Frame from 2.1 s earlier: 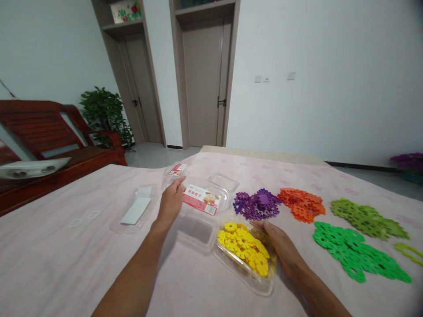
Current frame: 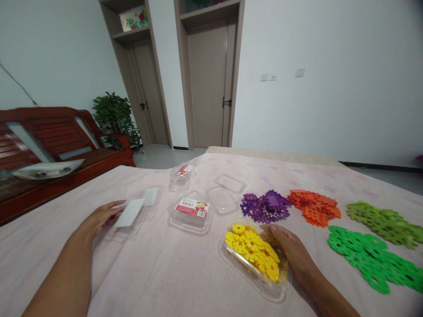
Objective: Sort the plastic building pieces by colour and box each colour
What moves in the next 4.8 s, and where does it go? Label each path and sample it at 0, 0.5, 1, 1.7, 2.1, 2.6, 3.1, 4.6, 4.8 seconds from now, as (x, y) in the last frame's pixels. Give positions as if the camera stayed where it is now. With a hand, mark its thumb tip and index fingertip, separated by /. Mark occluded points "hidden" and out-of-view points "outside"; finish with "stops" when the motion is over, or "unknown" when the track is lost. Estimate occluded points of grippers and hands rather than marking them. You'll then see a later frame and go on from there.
clear box of yellow pieces: (254, 257) (254, 257) (253, 257) (256, 257) (255, 258) (255, 258) (257, 261) (262, 266) (262, 267)
plain clear plastic lid: hidden hidden hidden (151, 182) (230, 225) (251, 240) (253, 248) (258, 254) (258, 255)
right hand: (269, 226)/(262, 228) (269, 226)/(262, 228) (269, 226)/(262, 228) (269, 227)/(262, 229) (283, 220)/(269, 213) (273, 235)/(265, 227) (278, 240)/(269, 235) (287, 244)/(280, 242) (289, 254)/(283, 250)

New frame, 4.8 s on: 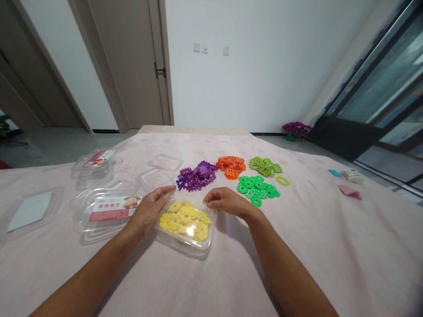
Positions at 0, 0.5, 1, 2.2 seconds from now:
plain clear plastic lid: (186, 218) (186, 218) (186, 218) (119, 177)
left hand: (176, 195)/(175, 189) (175, 196)/(172, 189) (173, 194)/(171, 188) (89, 166)/(91, 156)
right hand: (209, 207)/(206, 205) (207, 203)/(203, 202) (208, 202)/(203, 203) (205, 186)/(197, 196)

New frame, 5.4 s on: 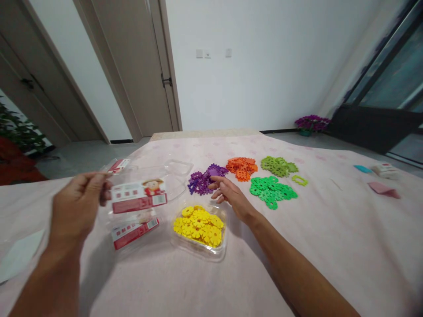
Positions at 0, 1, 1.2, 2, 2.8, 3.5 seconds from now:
small clear lid with label: (139, 194) (202, 224) stops
left hand: (99, 178)/(103, 177) (189, 198)/(190, 194) (188, 198)/(191, 196) (190, 209)/(188, 196) stops
right hand: (219, 184)/(212, 179) (224, 210)/(216, 208) (226, 213)/(219, 208) (224, 216)/(215, 206) (220, 213)/(212, 208) (220, 216)/(215, 213)

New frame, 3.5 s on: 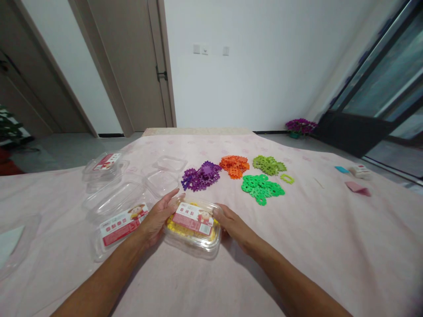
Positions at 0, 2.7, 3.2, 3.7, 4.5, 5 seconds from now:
clear box of yellow pieces: (192, 232) (202, 150) hidden hidden (202, 151) (201, 151)
small clear lid with label: (194, 219) (203, 146) hidden hidden (201, 146) (200, 147)
left hand: (183, 203)/(179, 190) (177, 197)/(178, 192) (179, 198)/(180, 193) (179, 199)/(181, 194) stops
right hand: (214, 210)/(209, 208) (207, 140)/(206, 144) unknown

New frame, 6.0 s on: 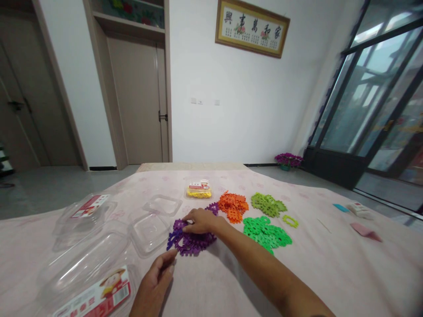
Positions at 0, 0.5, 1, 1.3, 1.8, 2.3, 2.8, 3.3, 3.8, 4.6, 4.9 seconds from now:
small clear plastic box: (150, 232) (150, 232) (150, 232) (150, 232) (150, 232) (150, 232) (150, 232) (159, 234) (177, 246) (157, 230) (158, 250)
pile of purple building pieces: (194, 235) (199, 251) (199, 251) (199, 251) (199, 251) (199, 251) (196, 253) (198, 264) (208, 260) (208, 258) (212, 247)
left hand: (176, 264)/(177, 252) (175, 265)/(177, 255) (176, 267)/(178, 262) (176, 267)/(180, 262) (176, 268)/(179, 263) (174, 267)/(179, 263) (153, 260)/(161, 241) (166, 241)/(170, 232) (194, 244)/(189, 231) (133, 223)/(134, 216) (138, 228)/(136, 219)
right hand: (184, 231)/(183, 222) (206, 206)/(204, 205) (203, 191)/(200, 190) (201, 191)/(200, 191) (203, 194)/(202, 193) (205, 198)/(203, 197) (205, 221)/(204, 217) (209, 277)/(203, 241) (214, 256)/(209, 232) (175, 290)/(170, 261) (172, 265)/(167, 256)

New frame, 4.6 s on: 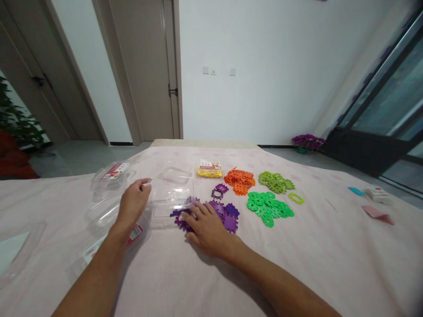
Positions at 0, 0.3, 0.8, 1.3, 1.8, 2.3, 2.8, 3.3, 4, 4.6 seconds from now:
small clear plastic box: (171, 194) (172, 208) (187, 224) (189, 224) (183, 227) (185, 228) (183, 231) (180, 231) (172, 221) (173, 223)
pile of purple building pieces: (213, 216) (217, 209) (219, 205) (214, 206) stops
purple gear-shaped piece: hidden hidden hidden hidden hidden (213, 190) (178, 226) (172, 229) (162, 225) (163, 225)
left hand: (150, 186)/(151, 181) (155, 189)/(152, 184) (167, 213)/(168, 203) (174, 214)/(173, 198) (168, 211)/(168, 198) (172, 209)/(172, 200) (171, 210)/(174, 200) (172, 210)/(173, 200) (157, 207)/(159, 200) (158, 208)/(160, 200)
right hand: (185, 236)/(181, 216) (184, 220)/(179, 213) (215, 195)/(213, 187) (224, 204)/(220, 192) (224, 200)/(220, 190) (217, 191)/(214, 181) (183, 220)/(176, 211) (186, 225)/(178, 225) (201, 208)/(204, 202) (211, 195)/(211, 195)

